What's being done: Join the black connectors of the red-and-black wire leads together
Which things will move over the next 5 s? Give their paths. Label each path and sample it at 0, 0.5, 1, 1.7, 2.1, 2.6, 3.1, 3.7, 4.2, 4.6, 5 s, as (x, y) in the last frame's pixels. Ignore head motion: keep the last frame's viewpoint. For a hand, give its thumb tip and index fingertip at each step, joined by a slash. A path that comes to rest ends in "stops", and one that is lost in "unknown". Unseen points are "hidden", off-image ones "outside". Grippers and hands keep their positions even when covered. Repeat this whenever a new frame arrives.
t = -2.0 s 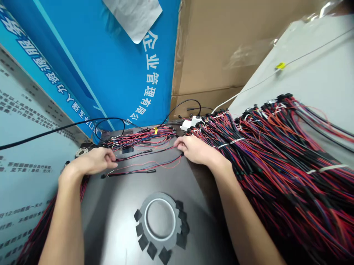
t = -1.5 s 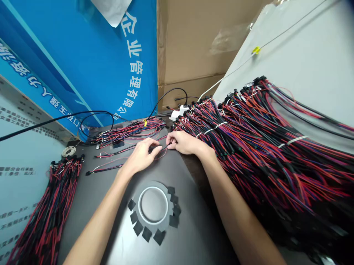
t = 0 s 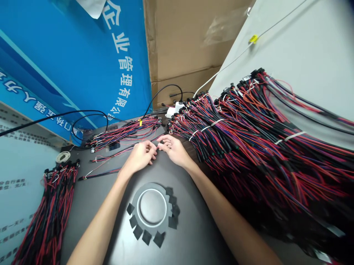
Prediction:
black-sleeved lead with thin red wire: (113, 172) (112, 172) (113, 171) (114, 172) (112, 175) (113, 176) (114, 176) (114, 177) (112, 179) (111, 182) (112, 183)

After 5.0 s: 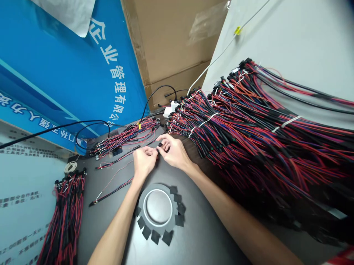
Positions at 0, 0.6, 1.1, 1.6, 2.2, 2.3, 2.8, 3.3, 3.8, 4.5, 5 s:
black-sleeved lead with thin red wire: (118, 188) (117, 190) (118, 193) (114, 194) (116, 193) (116, 193) (114, 197) (114, 198) (112, 200) (128, 182) (127, 184)
right hand: (158, 149)/(156, 142) (157, 144)/(159, 135) (155, 144)/(162, 135) (155, 143)/(161, 135) (152, 148)/(157, 135) (152, 149)/(157, 136) (152, 148)/(156, 136) (154, 144)/(159, 132) (154, 143)/(159, 133) (154, 145)/(158, 135) (153, 147)/(157, 137)

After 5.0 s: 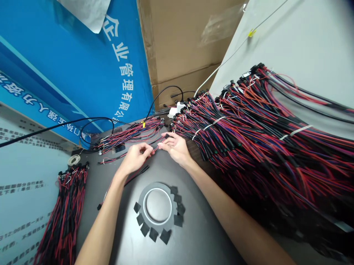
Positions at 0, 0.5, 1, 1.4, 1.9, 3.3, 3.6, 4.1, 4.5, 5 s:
black-sleeved lead with thin red wire: (129, 180) (129, 178) (129, 179) (113, 191) stops
right hand: (156, 146)/(161, 136) (156, 146)/(161, 136) (155, 148)/(160, 137) (157, 145)/(163, 135) (158, 143)/(163, 133) (161, 135)/(165, 142) stops

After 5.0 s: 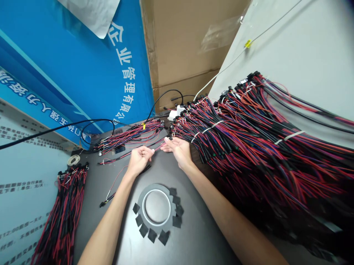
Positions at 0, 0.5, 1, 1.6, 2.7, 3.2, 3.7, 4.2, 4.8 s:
black-sleeved lead with thin red wire: (115, 193) (114, 192) (113, 192) (113, 191) (115, 186) stops
right hand: (162, 137)/(165, 143) (163, 136)/(166, 142) (164, 136)/(166, 142) (164, 135)/(167, 142) (164, 136)/(167, 142) (167, 142)/(172, 135) (178, 139)/(178, 138) (179, 138)/(177, 137) (170, 191)/(169, 188)

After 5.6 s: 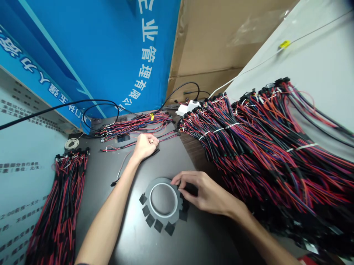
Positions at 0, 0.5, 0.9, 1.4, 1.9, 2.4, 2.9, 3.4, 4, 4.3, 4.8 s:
small black tape piece: (179, 187) (180, 185) (170, 137) (159, 139) stops
right hand: (182, 190)/(183, 194) (185, 182)/(181, 185) (170, 140)/(169, 138) (162, 138)/(161, 140) (162, 139)/(162, 140) (161, 140)/(162, 140) (161, 139)/(161, 139) (165, 133)/(162, 136) (168, 138)/(166, 140) (168, 137)/(167, 139) (165, 138)/(164, 140)

